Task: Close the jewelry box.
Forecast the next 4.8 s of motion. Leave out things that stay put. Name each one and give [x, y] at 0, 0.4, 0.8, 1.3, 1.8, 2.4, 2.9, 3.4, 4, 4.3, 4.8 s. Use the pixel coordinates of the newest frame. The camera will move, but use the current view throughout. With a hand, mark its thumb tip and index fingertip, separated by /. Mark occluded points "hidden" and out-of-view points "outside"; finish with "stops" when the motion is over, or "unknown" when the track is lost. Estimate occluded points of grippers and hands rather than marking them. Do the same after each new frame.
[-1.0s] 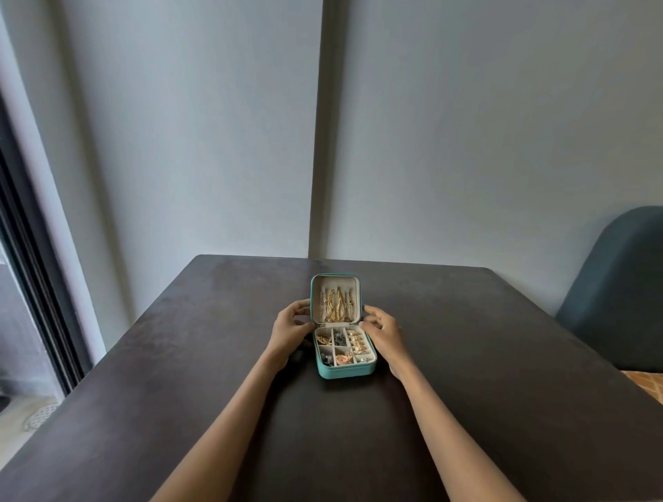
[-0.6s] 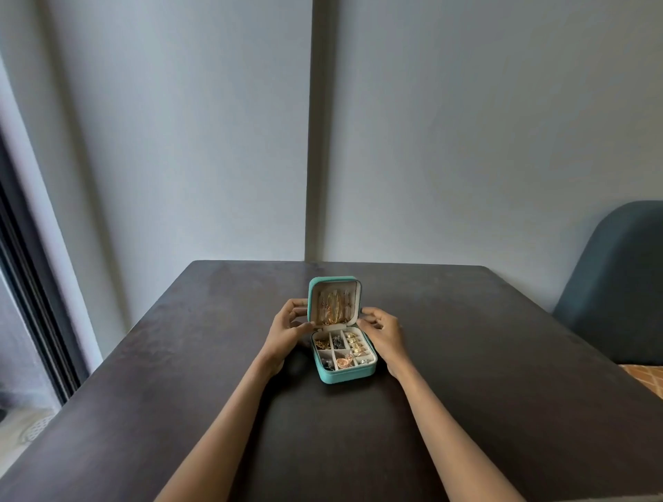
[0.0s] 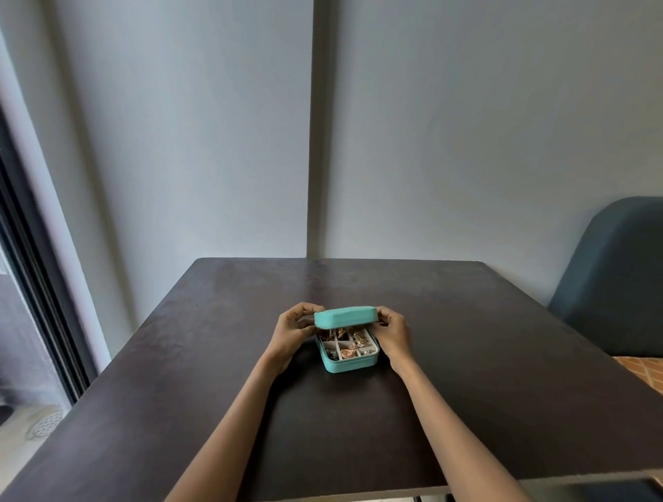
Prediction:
turquoise jewelry box: [347, 338] [349, 339] [349, 327] [356, 313] [357, 310] [359, 309] [359, 305] [361, 306] [368, 307] [365, 305] [345, 311]
left hand: [323, 330]/[324, 315] [335, 349]/[324, 310] [358, 350]/[329, 309] [334, 333]/[327, 301] [326, 318]/[337, 311] [327, 315]/[330, 316] [353, 325]/[354, 330] [360, 319]/[347, 309] [374, 327]/[366, 305] [345, 321]/[357, 296] [356, 320]/[368, 305]
right hand: [364, 323]/[362, 317] [376, 313]/[368, 313] [358, 322]/[359, 315] [360, 327]/[363, 304] [364, 337]/[367, 305] [362, 333]/[371, 305] [362, 333]/[369, 306] [361, 332]/[366, 330] [401, 315]/[396, 298] [397, 313]/[390, 303] [383, 319]/[382, 320]

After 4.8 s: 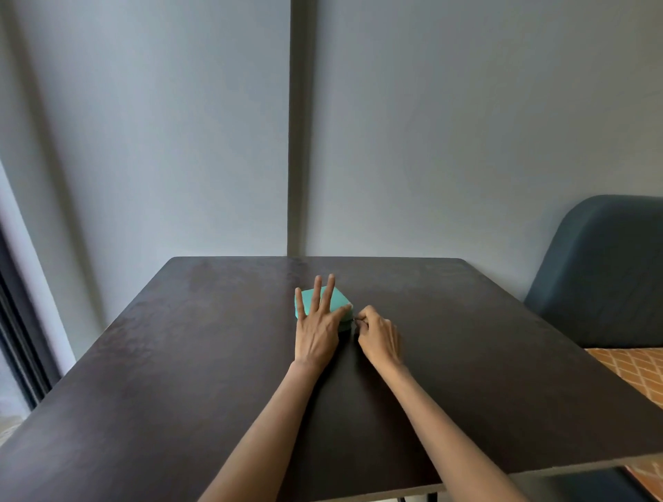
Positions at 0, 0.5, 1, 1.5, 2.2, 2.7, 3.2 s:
turquoise jewelry box: [325, 309] [321, 302] [328, 298] [329, 299] [288, 277] [282, 259] [279, 255]
left hand: [336, 319]/[349, 303] [341, 310]/[328, 305] [335, 314]/[331, 296] [339, 308]/[330, 292] [281, 290]/[272, 270] [276, 268]/[271, 253] [282, 270]/[276, 268]
right hand: [364, 318]/[363, 318] [345, 315]/[347, 317] [355, 298]/[357, 297] [349, 289]/[349, 289] [301, 275]/[304, 264] [293, 259]/[295, 254] [298, 266]/[292, 253]

